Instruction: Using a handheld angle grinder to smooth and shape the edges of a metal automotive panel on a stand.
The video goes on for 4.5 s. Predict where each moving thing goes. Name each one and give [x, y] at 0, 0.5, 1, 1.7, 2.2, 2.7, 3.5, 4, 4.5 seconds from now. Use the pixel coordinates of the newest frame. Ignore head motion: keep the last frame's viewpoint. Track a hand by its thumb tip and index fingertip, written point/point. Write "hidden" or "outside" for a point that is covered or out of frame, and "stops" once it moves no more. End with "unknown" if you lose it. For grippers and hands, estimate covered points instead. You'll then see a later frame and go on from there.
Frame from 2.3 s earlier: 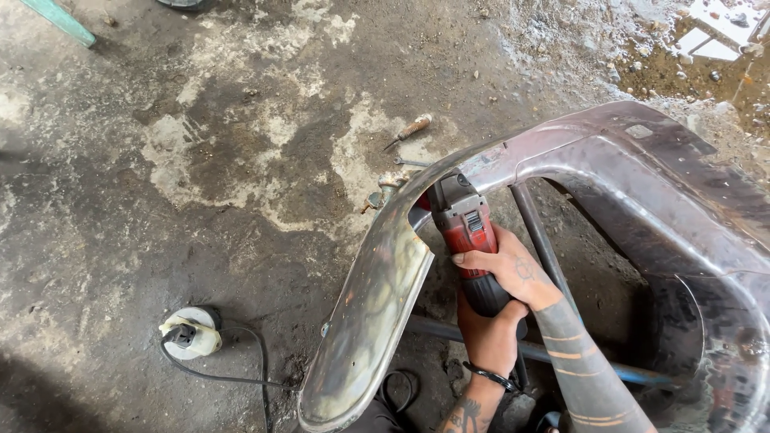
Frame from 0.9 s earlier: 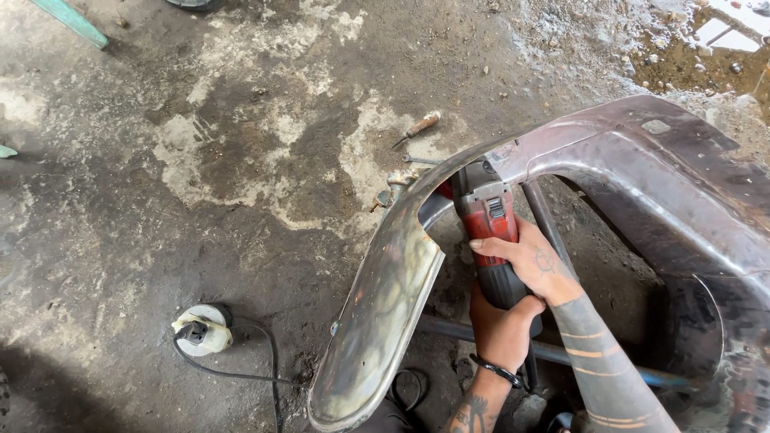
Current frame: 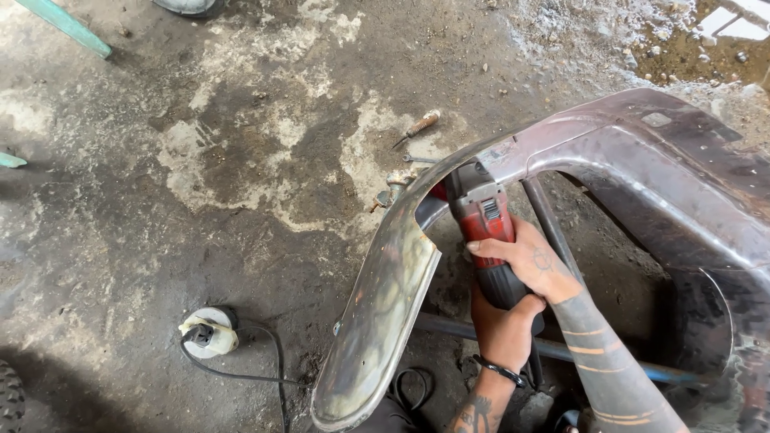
red and black angle grinder: [488, 230] [512, 220] [496, 225] [489, 226] [489, 225] [490, 225] [491, 225] [509, 219] [504, 222]
left hand: [538, 297]/[509, 261] [548, 294]/[521, 261] [549, 290]/[525, 256] [549, 292]/[515, 254] [545, 295]/[518, 258] [540, 297]/[520, 266] [543, 293]/[517, 262] [544, 293]/[520, 269] [547, 290]/[525, 263]
right hand: [472, 247]/[489, 242] [489, 233]/[502, 226] [478, 240]/[501, 235] [472, 244]/[505, 240] [473, 242]/[501, 242] [471, 241]/[496, 239] [475, 243]/[495, 238] [491, 230]/[504, 232] [487, 236]/[497, 229]

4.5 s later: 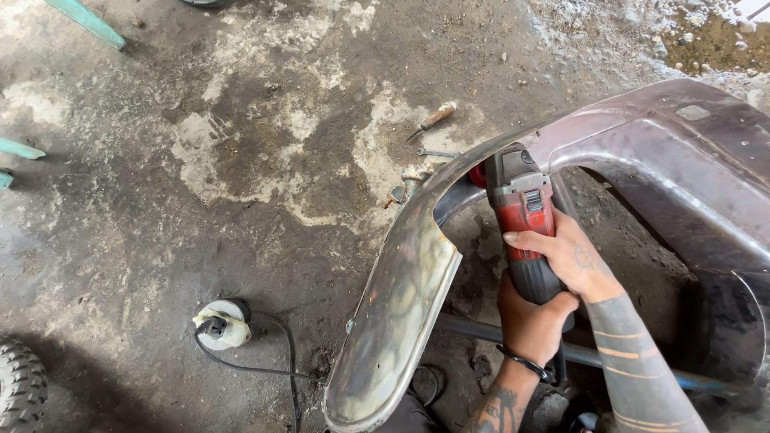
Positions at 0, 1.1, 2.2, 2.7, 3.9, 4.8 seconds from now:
red and black angle grinder: [526, 221] [542, 220] [539, 223] [540, 224] [538, 229] [532, 232]
left hand: [571, 294]/[548, 265] [576, 298]/[551, 275] [578, 299]/[552, 274] [578, 299]/[558, 278] [576, 303]/[559, 284] [571, 304]/[559, 287]
right hand: [508, 236]/[518, 229] [523, 231]/[535, 231] [514, 243]/[535, 230] [514, 243]/[537, 229] [512, 250]/[533, 234] [505, 252]/[529, 234]

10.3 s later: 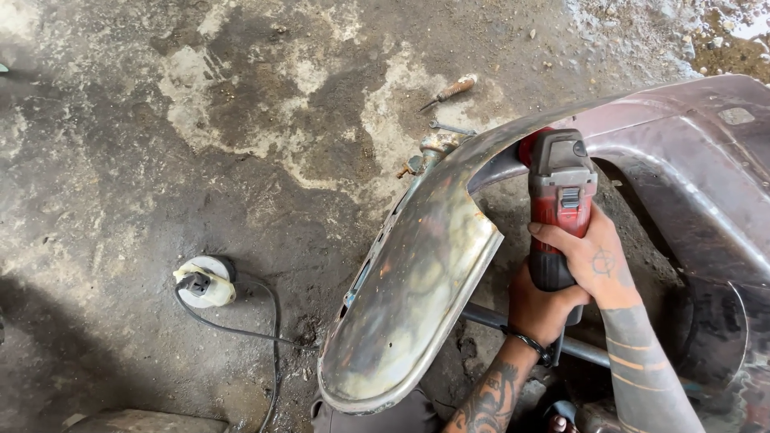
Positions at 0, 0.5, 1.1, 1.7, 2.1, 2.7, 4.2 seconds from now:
left hand: [591, 294]/[575, 274] [592, 296]/[575, 275] [589, 292]/[577, 277] [588, 293]/[567, 274] [587, 294]/[567, 275] [593, 292]/[561, 265] [611, 285]/[579, 261]

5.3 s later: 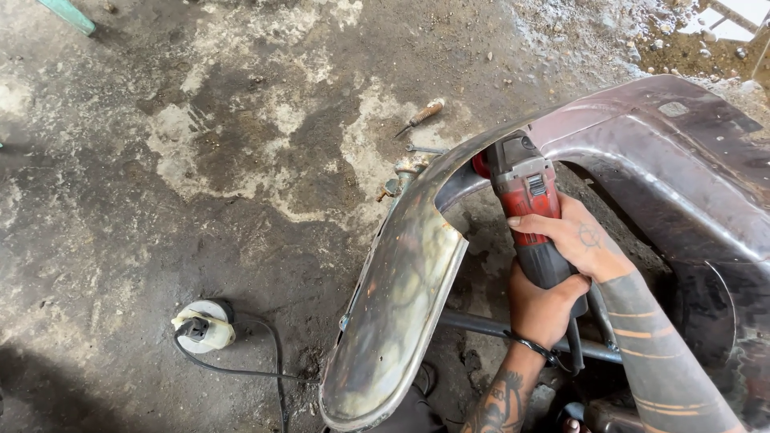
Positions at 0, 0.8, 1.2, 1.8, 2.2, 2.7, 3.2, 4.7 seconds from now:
red and black angle grinder: [532, 208] [516, 215] [525, 212] [516, 216] [536, 204] [532, 204] [544, 200] [545, 208]
left hand: [592, 276]/[560, 258] [588, 273]/[555, 257] [588, 279]/[559, 259] [574, 279]/[549, 253] [582, 281]/[550, 259] stops
right hand: [508, 225]/[525, 220] [499, 234]/[514, 223] [507, 228]/[523, 219] [499, 233]/[518, 228] [515, 219]/[530, 215] [510, 219]/[527, 212] [521, 216]/[538, 211] [518, 227]/[542, 215]

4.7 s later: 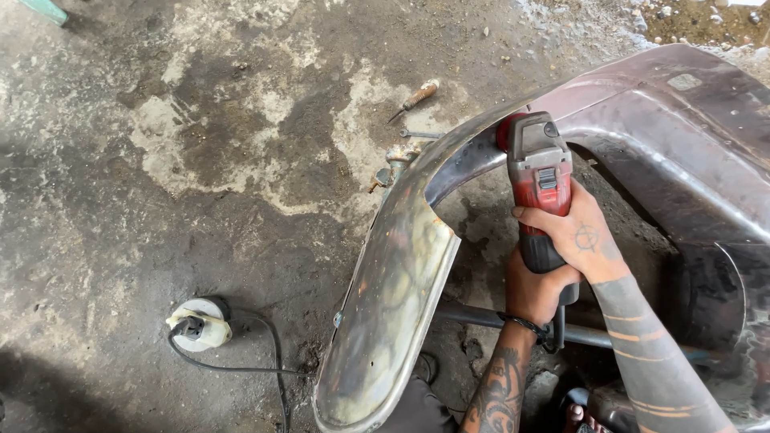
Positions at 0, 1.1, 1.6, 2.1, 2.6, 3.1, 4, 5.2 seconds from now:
red and black angle grinder: [541, 195] [536, 197] [531, 197] [532, 197] [532, 200] [540, 201] [526, 201] [544, 189]
right hand: [514, 215]/[539, 201] [510, 219]/[534, 204] [505, 218]/[530, 203] [506, 218]/[530, 203] [506, 223]/[530, 206] [514, 219]/[537, 201] [499, 220]/[522, 203] [518, 207]/[537, 200]

